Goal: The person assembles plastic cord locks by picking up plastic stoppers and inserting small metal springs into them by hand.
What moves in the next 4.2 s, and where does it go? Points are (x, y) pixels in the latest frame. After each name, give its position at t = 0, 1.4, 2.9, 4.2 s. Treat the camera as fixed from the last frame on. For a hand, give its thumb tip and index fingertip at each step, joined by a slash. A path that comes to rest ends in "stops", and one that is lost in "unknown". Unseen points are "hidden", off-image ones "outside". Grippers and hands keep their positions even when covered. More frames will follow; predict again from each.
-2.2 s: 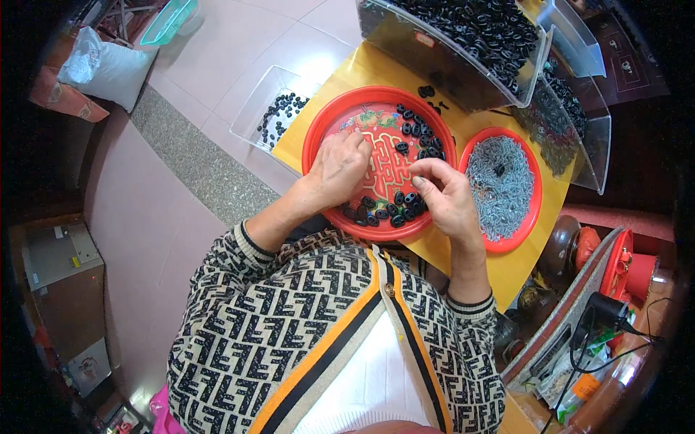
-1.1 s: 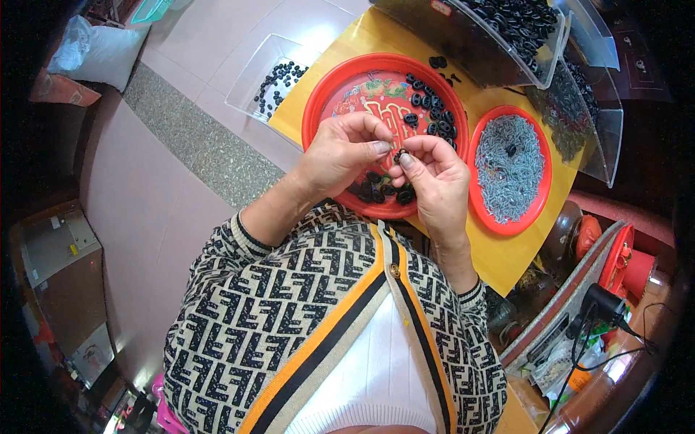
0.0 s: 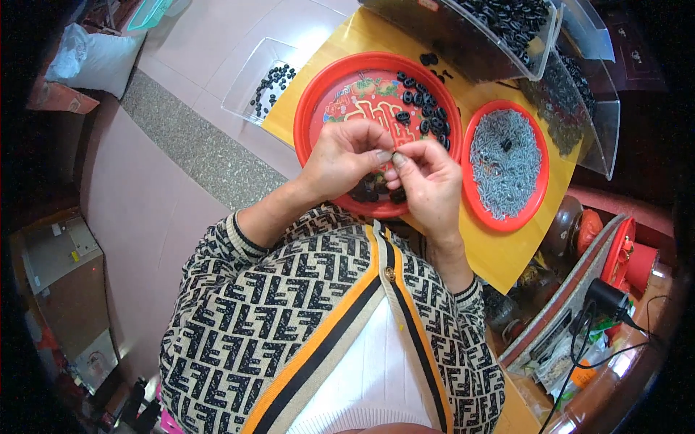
black oval cord lock shell: hidden (394, 155) (364, 139) (378, 154)
left hand: (390, 158)/(391, 149) (389, 162)/(395, 153) (362, 137)/(364, 128) (376, 163)/(383, 146)
right hand: (401, 156)/(400, 151) (418, 157)/(413, 151) (401, 149)/(399, 147) (389, 156)/(388, 154)

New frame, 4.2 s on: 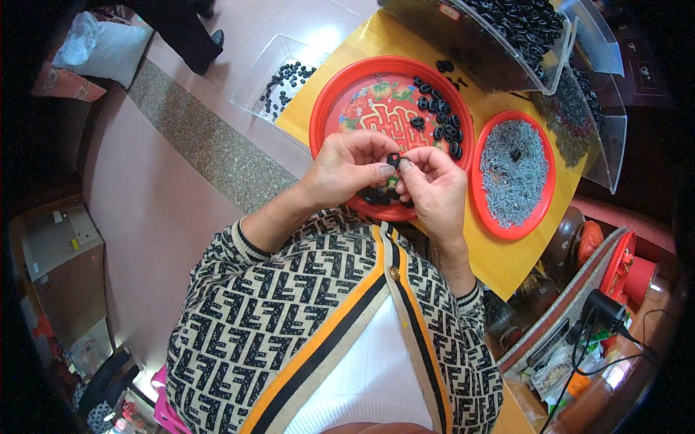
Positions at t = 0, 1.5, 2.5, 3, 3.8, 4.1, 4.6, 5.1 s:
black cord lock plunger: (401, 161) (404, 160) (407, 174) (412, 176) (415, 175) hidden hidden hidden
black oval cord lock shell: (393, 159) (399, 157) (405, 175) (410, 177) (414, 178) hidden hidden hidden
left hand: (391, 168)/(398, 152) (395, 165)/(400, 151) (401, 188)/(401, 168) (407, 190)/(403, 173) (405, 186)/(400, 172) (403, 187)/(399, 177) (391, 178)/(392, 168) (375, 155)/(374, 146)
right hand: (403, 162)/(402, 160) (414, 156)/(408, 156) (412, 151)/(413, 156) (417, 155)/(414, 157) (421, 167)/(420, 170) (509, 149)/(506, 152) (623, 111)/(616, 106) (429, 272)/(424, 274)

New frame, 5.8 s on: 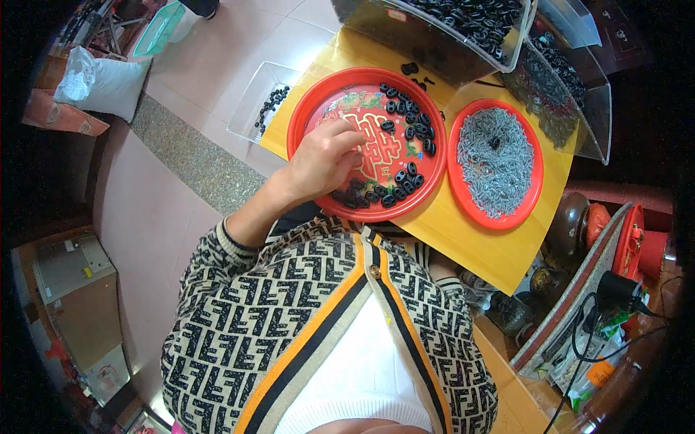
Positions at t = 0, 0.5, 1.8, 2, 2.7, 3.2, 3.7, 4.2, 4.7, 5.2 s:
black cord lock plunger: hidden hidden hidden hidden (389, 180) (382, 183) (380, 176) (388, 169) (386, 160) (375, 161)
left hand: (356, 154)/(363, 143) (391, 146)/(393, 131) (379, 145)/(388, 135) (380, 128)/(386, 118) (297, 129)/(301, 115) (307, 123)/(310, 116) (311, 126)/(310, 116) (313, 127)/(311, 117) (333, 135)/(331, 135) (361, 157)/(364, 147)
right hand: (434, 305)/(432, 303) (431, 276)/(432, 268) (419, 155)/(417, 153) (411, 166)/(409, 165) (395, 180)/(392, 172) (385, 183)/(383, 180) (383, 176)/(378, 170) (390, 170)/(384, 158) (390, 161)/(387, 152) (378, 164)/(377, 157)

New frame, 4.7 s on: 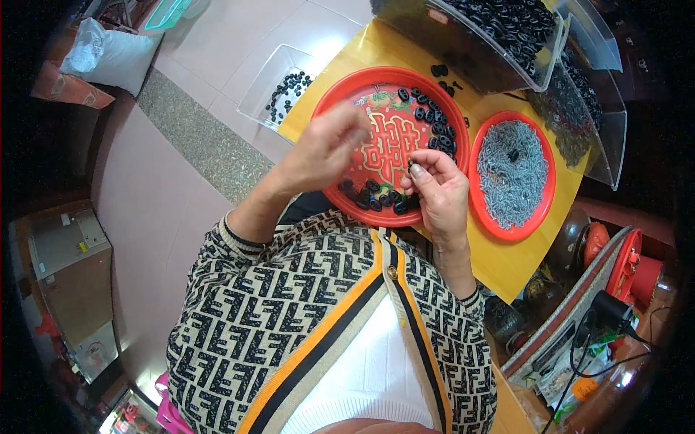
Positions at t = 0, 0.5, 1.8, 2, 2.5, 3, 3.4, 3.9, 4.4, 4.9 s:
black cord lock plunger: (412, 165) (402, 166) (410, 162) (429, 161) (434, 168) (415, 171) (415, 168) (416, 165) (412, 161) (408, 162)
small metal spring: hidden (393, 159) (404, 164) (411, 165) (427, 168) (408, 171) hidden hidden hidden hidden
black oval cord lock shell: hidden hidden hidden hidden hidden (408, 140) (401, 151) (391, 155) (393, 160) (397, 163)
left hand: (362, 133)/(359, 134) (388, 160)/(392, 150) (402, 161)/(408, 154) (407, 152)/(413, 141) (416, 123)/(419, 115) (406, 133)/(414, 133) (391, 150)/(393, 142) (388, 161)/(395, 145) (390, 167)/(398, 150) (395, 170)/(403, 153)
right hand: (416, 166)/(413, 158) (405, 169)/(405, 162) (411, 166)/(409, 162) (431, 165)/(431, 160) (438, 171)/(438, 163) (422, 175)/(416, 163) unknown

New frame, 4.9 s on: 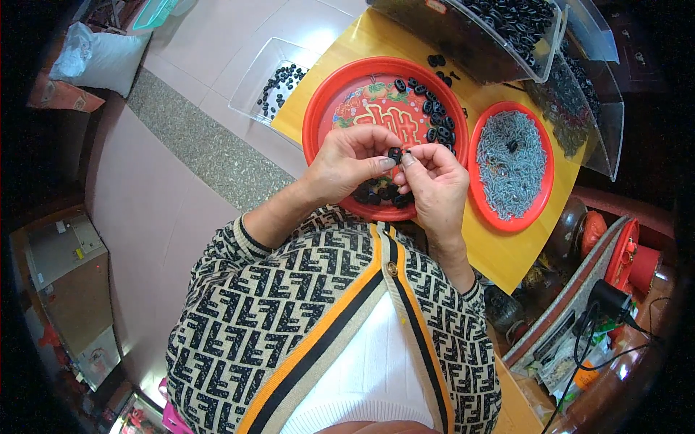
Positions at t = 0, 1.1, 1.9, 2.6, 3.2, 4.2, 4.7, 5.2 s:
black cord lock plunger: (405, 154) (408, 172) (412, 169) (404, 159) hidden hidden hidden hidden
black oval cord lock shell: (394, 155) (403, 172) (407, 169) (400, 158) hidden hidden hidden hidden
left hand: (392, 162)/(400, 145) (398, 176)/(409, 161) (403, 175)/(414, 161) (397, 163)/(412, 147) (365, 212)/(366, 203) (374, 193)/(372, 182) (375, 179)/(373, 168) (361, 158)/(359, 147)
right hand: (406, 155)/(407, 153) (412, 173)/(407, 165) (416, 170)/(409, 166) (414, 158)/(409, 159) (505, 124)/(502, 119) (439, 172)/(440, 161) (442, 152)/(439, 143) (431, 152)/(428, 145)

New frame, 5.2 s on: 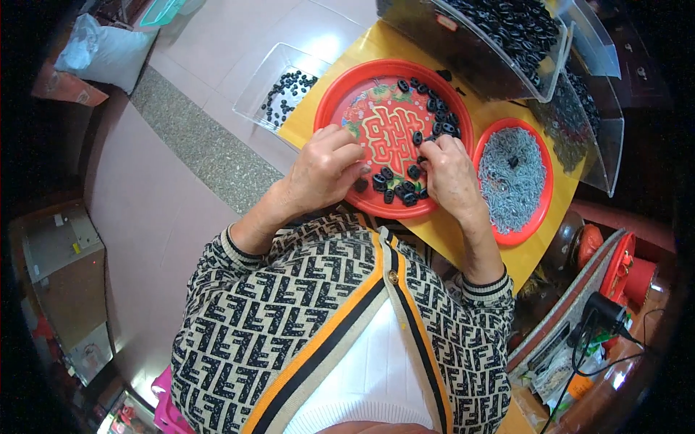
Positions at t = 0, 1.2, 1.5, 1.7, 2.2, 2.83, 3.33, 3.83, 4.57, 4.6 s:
black cord lock plunger: hidden (414, 173) (413, 173) (417, 171) (422, 170) (411, 168) (402, 169) (408, 171) (435, 177) (434, 177)
small metal spring: hidden hidden hidden hidden hidden (397, 155) (400, 163) (406, 170) hidden hidden
left hand: (363, 167)/(362, 157) (345, 162)/(346, 149) (346, 159)/(344, 156) (347, 163)/(346, 158) (357, 156)/(358, 151) (393, 155)/(396, 153) (394, 158)/(398, 159) (400, 170)/(403, 171) (411, 144)/(421, 138) (411, 144)/(419, 138)
right hand: (431, 164)/(428, 156) (420, 180)/(427, 178) (420, 180)/(427, 178) (422, 177)/(426, 172) (424, 171)/(421, 162) (414, 170)/(415, 159) (403, 171)/(407, 162) (406, 175)/(412, 172) (442, 175)/(440, 173) (441, 176)/(439, 173)

